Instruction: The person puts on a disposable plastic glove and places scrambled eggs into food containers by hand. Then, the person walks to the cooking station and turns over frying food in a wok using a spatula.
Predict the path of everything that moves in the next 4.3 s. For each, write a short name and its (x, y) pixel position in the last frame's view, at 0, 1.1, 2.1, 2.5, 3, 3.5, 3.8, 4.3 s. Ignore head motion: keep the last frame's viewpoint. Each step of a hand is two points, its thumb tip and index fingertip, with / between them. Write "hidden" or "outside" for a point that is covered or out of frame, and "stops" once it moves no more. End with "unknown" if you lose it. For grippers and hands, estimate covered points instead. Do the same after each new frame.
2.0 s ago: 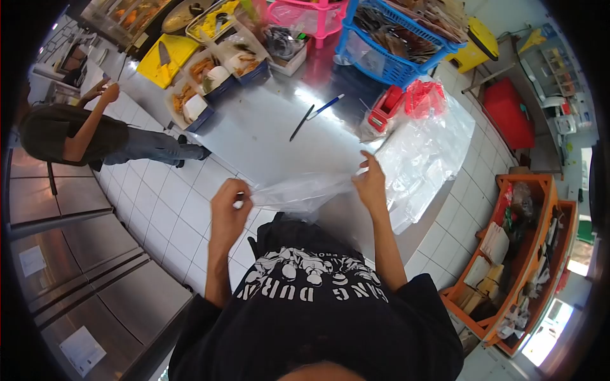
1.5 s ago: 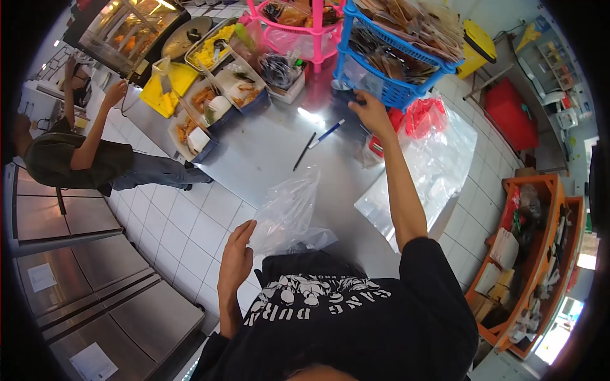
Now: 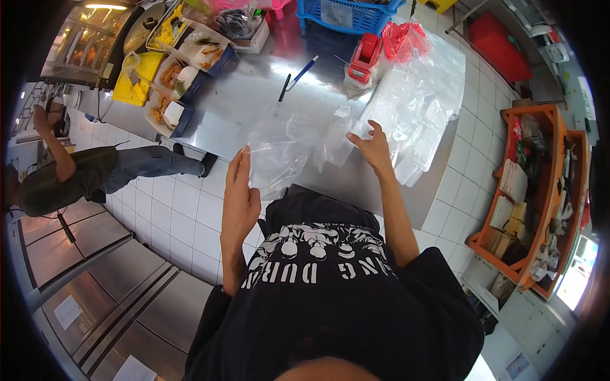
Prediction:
clear plastic bag: (278, 152) (270, 145) (306, 131) (290, 122) (304, 156) (335, 191) (319, 200) (299, 208)
red pack of disposable gloves: (405, 42) (405, 42) (405, 42) (407, 40) (431, 30) (366, 140) (369, 174) (351, 187)
clear disposable plastic glove: (337, 138) (393, 151) hidden hidden hidden hidden hidden hidden
left hand: (247, 192)/(247, 149) (240, 186)/(228, 141) (268, 172)/(268, 115) (256, 178)/(241, 126) (261, 148)/(261, 136) (334, 116)/(341, 109) (363, 156)/(365, 156) (346, 168)/(350, 161)
right hand: (352, 136)/(369, 126) (419, 138)/(412, 133) (307, 151)/(305, 128) (394, 33)/(403, 23) (444, 38)/(444, 29) (412, 156)/(415, 137) (396, 150)/(402, 122) (349, 144)/(345, 131)

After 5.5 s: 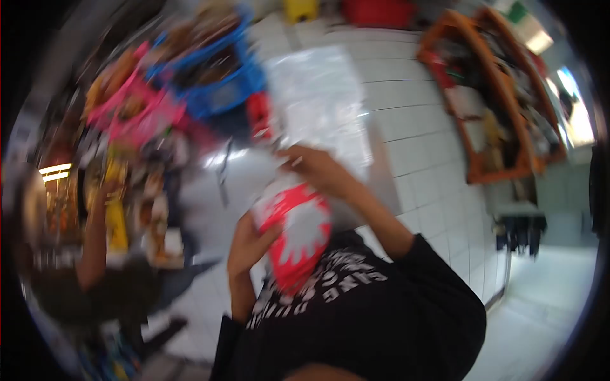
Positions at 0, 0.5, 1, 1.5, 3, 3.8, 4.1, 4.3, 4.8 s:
clear plastic bag: hidden hidden (269, 251) (267, 254) (269, 237) (265, 244) (270, 246) (274, 241) (268, 252)
red pack of disposable gloves: (297, 231) (255, 231) (293, 168) (264, 239) (231, 197) (238, 209) (246, 209) (234, 210) (241, 218)
left hand: (283, 226)/(276, 201) (249, 221)/(245, 203) (249, 219)/(239, 205) (258, 202)/(264, 202) (263, 192)/(238, 186) (212, 196)/(229, 191) (215, 198)/(235, 193) (207, 199)/(226, 194) (258, 197)/(250, 188)
right hand: (285, 171)/(276, 153) (289, 174)/(279, 150) (297, 149)/(299, 130) (268, 195)/(252, 171) (282, 161)/(282, 161) (291, 149)/(289, 143) (297, 140)/(301, 143) (286, 163)/(283, 155) (268, 185)/(267, 175)

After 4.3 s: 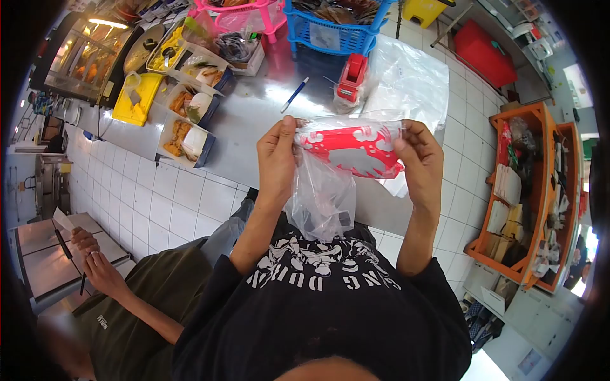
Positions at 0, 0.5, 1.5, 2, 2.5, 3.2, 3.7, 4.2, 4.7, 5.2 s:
clear plastic bag: (322, 198) (322, 208) (318, 208) (298, 200) (308, 215) (263, 150) stops
red pack of disposable gloves: (351, 150) (359, 161) (365, 190) (378, 198) (354, 186) (349, 192) (340, 205) (332, 203) (328, 178) (333, 167)
left hand: (286, 118)/(305, 126) (349, 150)/(345, 136) (341, 149)/(341, 132) (357, 147)/(358, 138) (355, 148)/(359, 135) (354, 159)/(350, 145) (336, 172)/(340, 160) (338, 176)/(336, 168) (338, 153)/(342, 138) (339, 152)/(339, 130)
right hand: (398, 137)/(395, 128) (364, 145)/(367, 135) (357, 150)/(357, 140) (410, 129)/(415, 126) (408, 142)/(413, 131) (384, 131)/(378, 123) (369, 131)/(369, 130) (370, 151)/(359, 145) (362, 167)/(358, 158) (352, 155)/(350, 147)

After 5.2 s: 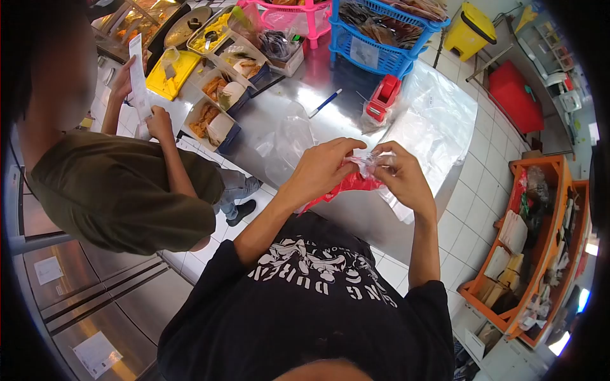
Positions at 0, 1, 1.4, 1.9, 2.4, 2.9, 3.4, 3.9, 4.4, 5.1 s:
red pack of disposable gloves: (348, 181) (355, 181) (356, 178) (356, 192) (349, 199) (376, 187) (357, 196) (363, 201) (357, 207) (346, 193)
clear disposable plastic glove: (374, 164) (386, 148) (375, 148) (394, 154) (384, 162) (375, 171) (365, 179) (369, 164) (393, 166) (403, 207)
left hand: (357, 168)/(361, 147) (359, 167)/(354, 145) (364, 162)/(358, 136) (364, 174)/(368, 155) (352, 151)/(347, 156) (355, 161)/(350, 157) (344, 175)/(355, 161) (377, 175)/(382, 154) (368, 182)/(372, 170) (327, 156)/(328, 142)
right hand: (368, 173)/(368, 166) (418, 127)/(416, 127) (390, 150)/(391, 148) (421, 146)/(408, 145) (365, 165)/(382, 147) (377, 158)/(380, 157) (377, 165)/(382, 158) (386, 154)/(395, 155) (412, 147)/(414, 147) (410, 167)/(408, 167)

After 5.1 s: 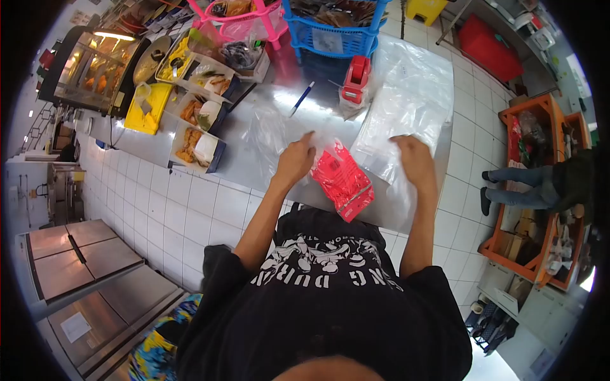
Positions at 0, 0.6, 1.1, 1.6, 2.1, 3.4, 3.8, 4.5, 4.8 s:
clear plastic bag: (269, 138) (269, 138) (269, 138) (269, 138) (269, 138) (269, 138) (296, 164) (305, 167) (355, 180)
red pack of disposable gloves: (341, 181) (344, 184) (323, 158) (347, 196) (353, 193) (359, 106) (350, 105) stops
clear disposable plastic glove: (400, 181) (369, 181) (342, 181) (361, 187) (366, 204) (376, 145) (375, 163) (302, 201) hidden
left hand: (313, 150)/(311, 136) (306, 161)/(299, 159) (305, 148)/(303, 142) (346, 170)/(339, 161) (342, 159)/(339, 151) (317, 152)/(313, 127) (271, 162)/(261, 137) (257, 125)/(265, 133) (386, 219)/(388, 206)
right hand: (397, 140)/(395, 141) (326, 165)/(325, 156) (327, 149)/(327, 137) (341, 161)/(355, 139) (352, 155)/(354, 142) (387, 106)/(389, 96) (389, 150)/(392, 134) (307, 194)/(302, 189) (313, 169)/(308, 156)

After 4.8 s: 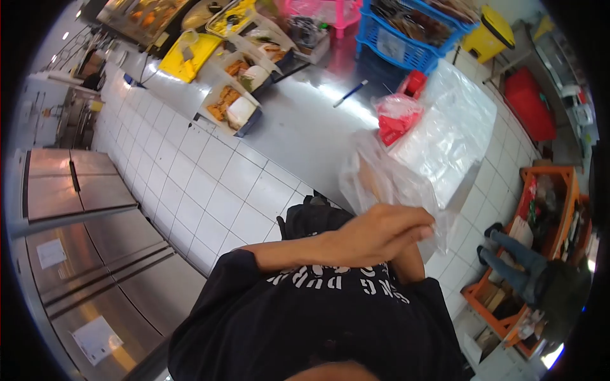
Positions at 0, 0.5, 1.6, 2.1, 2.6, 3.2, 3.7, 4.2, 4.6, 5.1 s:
clear plastic bag: (386, 189) (375, 171) (412, 174) (418, 177) (423, 177) (422, 172) (432, 173) (427, 190) (424, 188) (421, 189)
left hand: (427, 235)/(430, 224) (415, 198)/(415, 188) (391, 122)/(395, 130) (398, 127)/(401, 134) (402, 128)/(405, 135) (391, 122)/(394, 129) (391, 122)/(394, 129) (388, 128)/(393, 135) (388, 127)/(392, 132) (392, 134)/(396, 140)
right hand: (353, 165)/(351, 150) (379, 187)/(383, 172) (396, 183)/(407, 174) (393, 180)/(399, 164) (407, 183)/(407, 175) (393, 173)/(395, 175) (448, 182)/(435, 190) (455, 184)/(451, 178) (406, 187)/(411, 181) (420, 189)/(423, 183)

